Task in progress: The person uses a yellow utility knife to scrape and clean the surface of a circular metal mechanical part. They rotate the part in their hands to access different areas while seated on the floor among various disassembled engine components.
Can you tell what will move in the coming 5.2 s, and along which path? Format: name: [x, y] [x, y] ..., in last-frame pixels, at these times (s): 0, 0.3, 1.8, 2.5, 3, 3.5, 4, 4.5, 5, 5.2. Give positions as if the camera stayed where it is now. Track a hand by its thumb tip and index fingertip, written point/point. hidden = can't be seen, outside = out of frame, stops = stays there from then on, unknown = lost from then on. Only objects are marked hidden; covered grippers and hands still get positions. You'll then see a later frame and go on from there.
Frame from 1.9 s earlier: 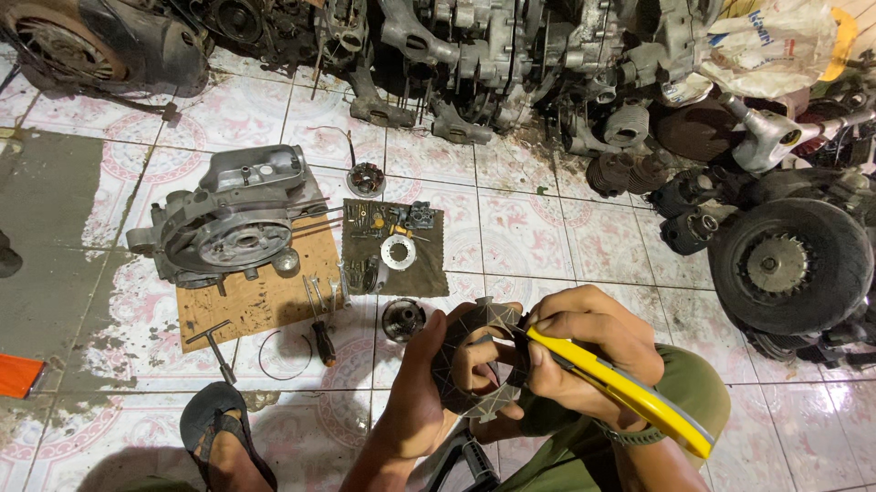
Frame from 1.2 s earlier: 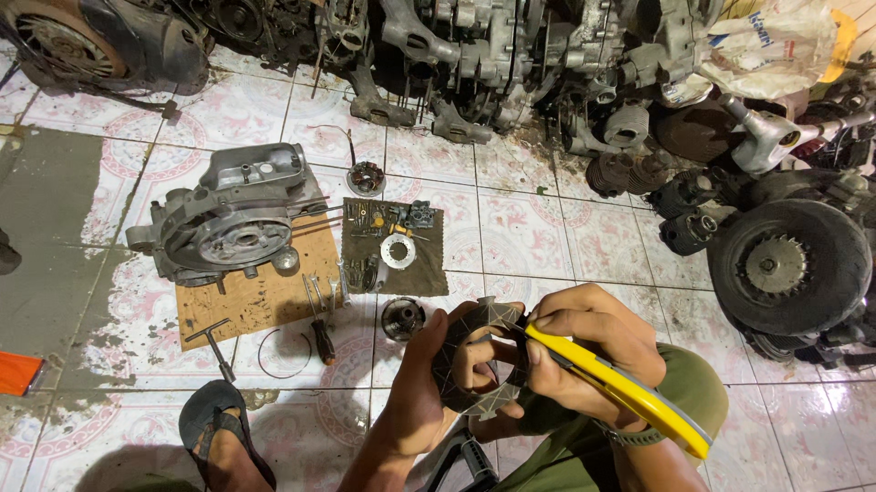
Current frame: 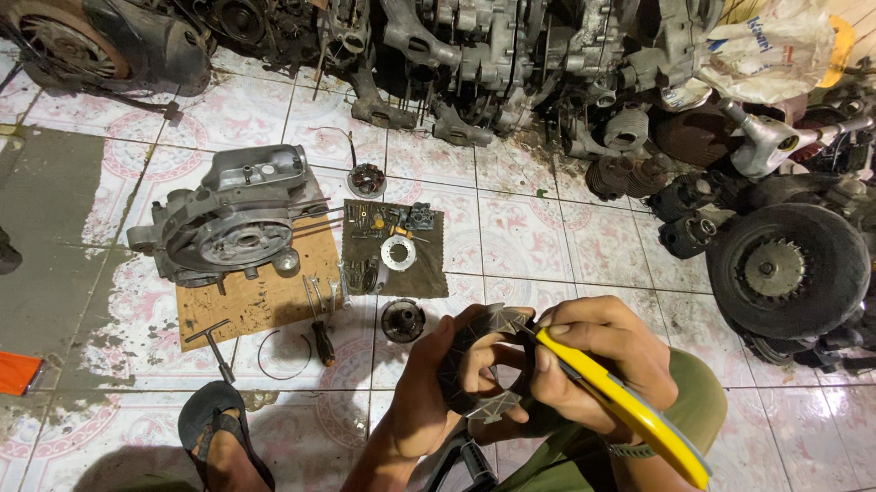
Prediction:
yellow utility knife: [620, 395] [619, 393] [608, 382] [601, 380] [600, 383] [600, 389] stops
left hand: [451, 322]/[535, 325] [461, 327]/[528, 324] [458, 324]/[507, 324] stops
right hand: [540, 353]/[559, 341] [538, 348]/[558, 337] [532, 340]/[551, 330] stops

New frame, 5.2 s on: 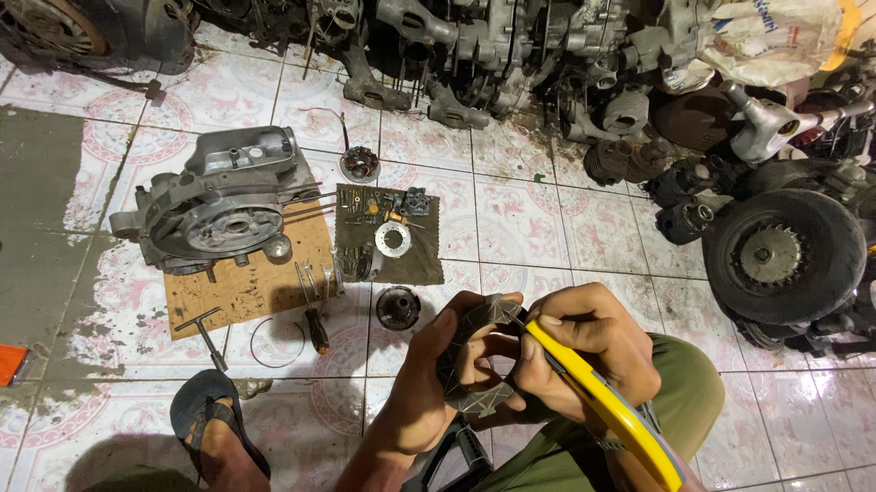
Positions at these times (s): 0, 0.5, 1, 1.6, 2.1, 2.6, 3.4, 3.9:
yellow utility knife: [604, 395] [605, 392] [603, 394] [609, 394] [616, 383] [612, 376] [618, 383] [619, 384]

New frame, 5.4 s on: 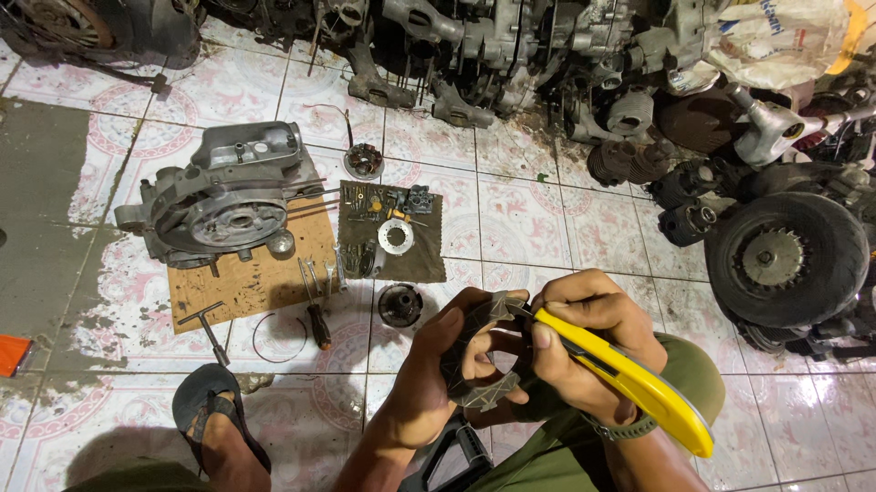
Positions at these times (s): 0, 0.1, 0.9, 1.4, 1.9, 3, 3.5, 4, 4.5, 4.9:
yellow utility knife: [623, 370] [620, 367] [618, 377] [617, 388] [617, 386] [618, 380] [625, 375] stops

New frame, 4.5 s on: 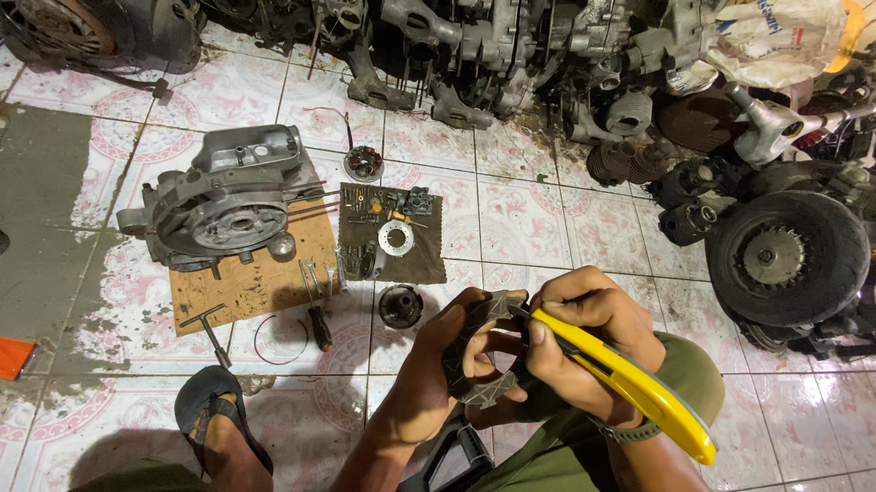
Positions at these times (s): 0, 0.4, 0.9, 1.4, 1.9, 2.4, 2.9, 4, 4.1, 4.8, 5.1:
yellow utility knife: [623, 374] [618, 370] [617, 372] [613, 372] [615, 373] [617, 375] [613, 372] [612, 395] [613, 402] [617, 393] [604, 397]
left hand: [462, 312]/[514, 314] [463, 311]/[510, 319] [459, 310]/[516, 313] [459, 310]/[515, 317] [460, 311]/[517, 316] [462, 311]/[522, 309] [457, 308]/[513, 314] [446, 306]/[482, 310] [446, 302]/[471, 309] [445, 301]/[515, 299] [446, 307]/[492, 303]
right hand: [534, 329]/[561, 329] [532, 328]/[557, 325] [529, 326]/[553, 325] [528, 330]/[550, 322] [531, 329]/[554, 325] [532, 332]/[553, 329] [527, 328]/[549, 324] [537, 361]/[557, 348] [541, 373]/[555, 356] [534, 347]/[555, 333] [525, 345]/[554, 337]

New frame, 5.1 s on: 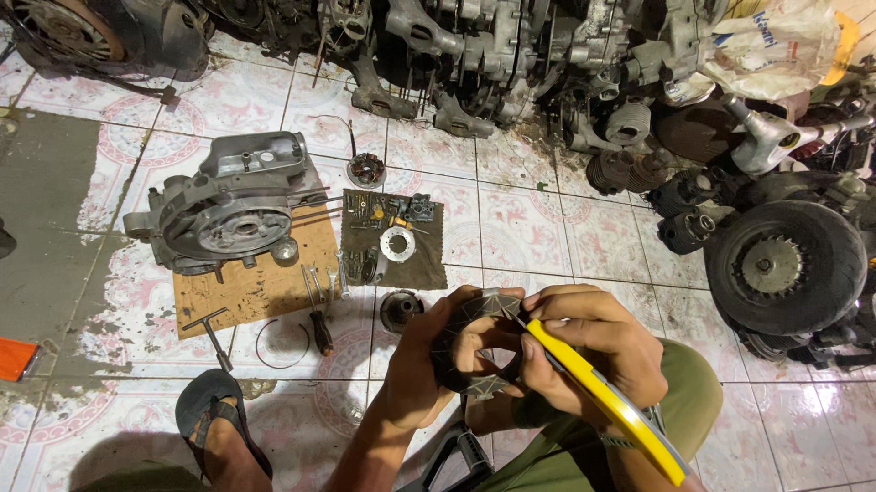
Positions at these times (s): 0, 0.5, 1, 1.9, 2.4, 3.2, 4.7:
yellow utility knife: [604, 394] [600, 387] [607, 387] [616, 386] [619, 379] [613, 374] [602, 387]
left hand: [449, 308]/[494, 305] [453, 311]/[493, 306] [459, 315]/[498, 315] [453, 307]/[516, 308] [453, 307]/[514, 308] [460, 312]/[515, 313] [463, 316]/[510, 318]
right hand: [527, 344]/[555, 336] [525, 336]/[545, 325] [529, 336]/[550, 328] [531, 341]/[551, 331] [533, 339]/[556, 325] [532, 334]/[552, 318] [528, 329]/[546, 328]

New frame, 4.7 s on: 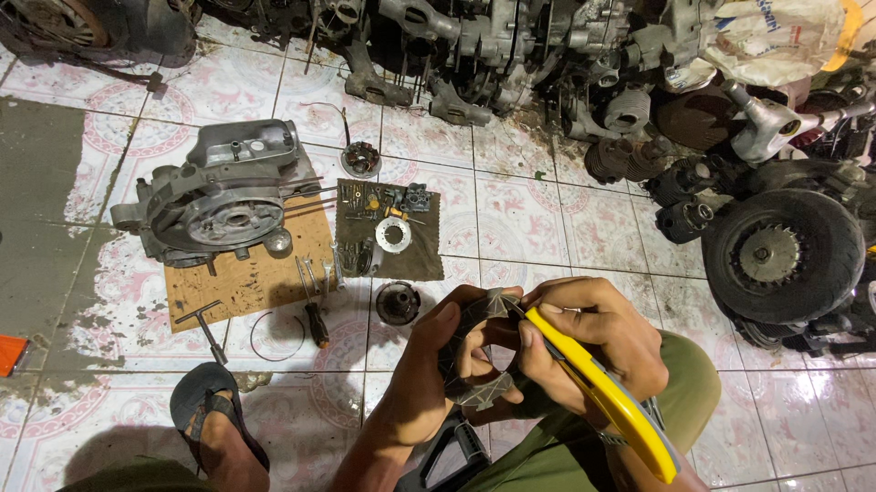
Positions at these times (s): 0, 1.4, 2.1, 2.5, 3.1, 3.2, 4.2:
right hand: [526, 325]/[545, 324] [523, 327]/[546, 318] [526, 321]/[547, 324] [527, 325]/[550, 332] [526, 329]/[551, 340] stops

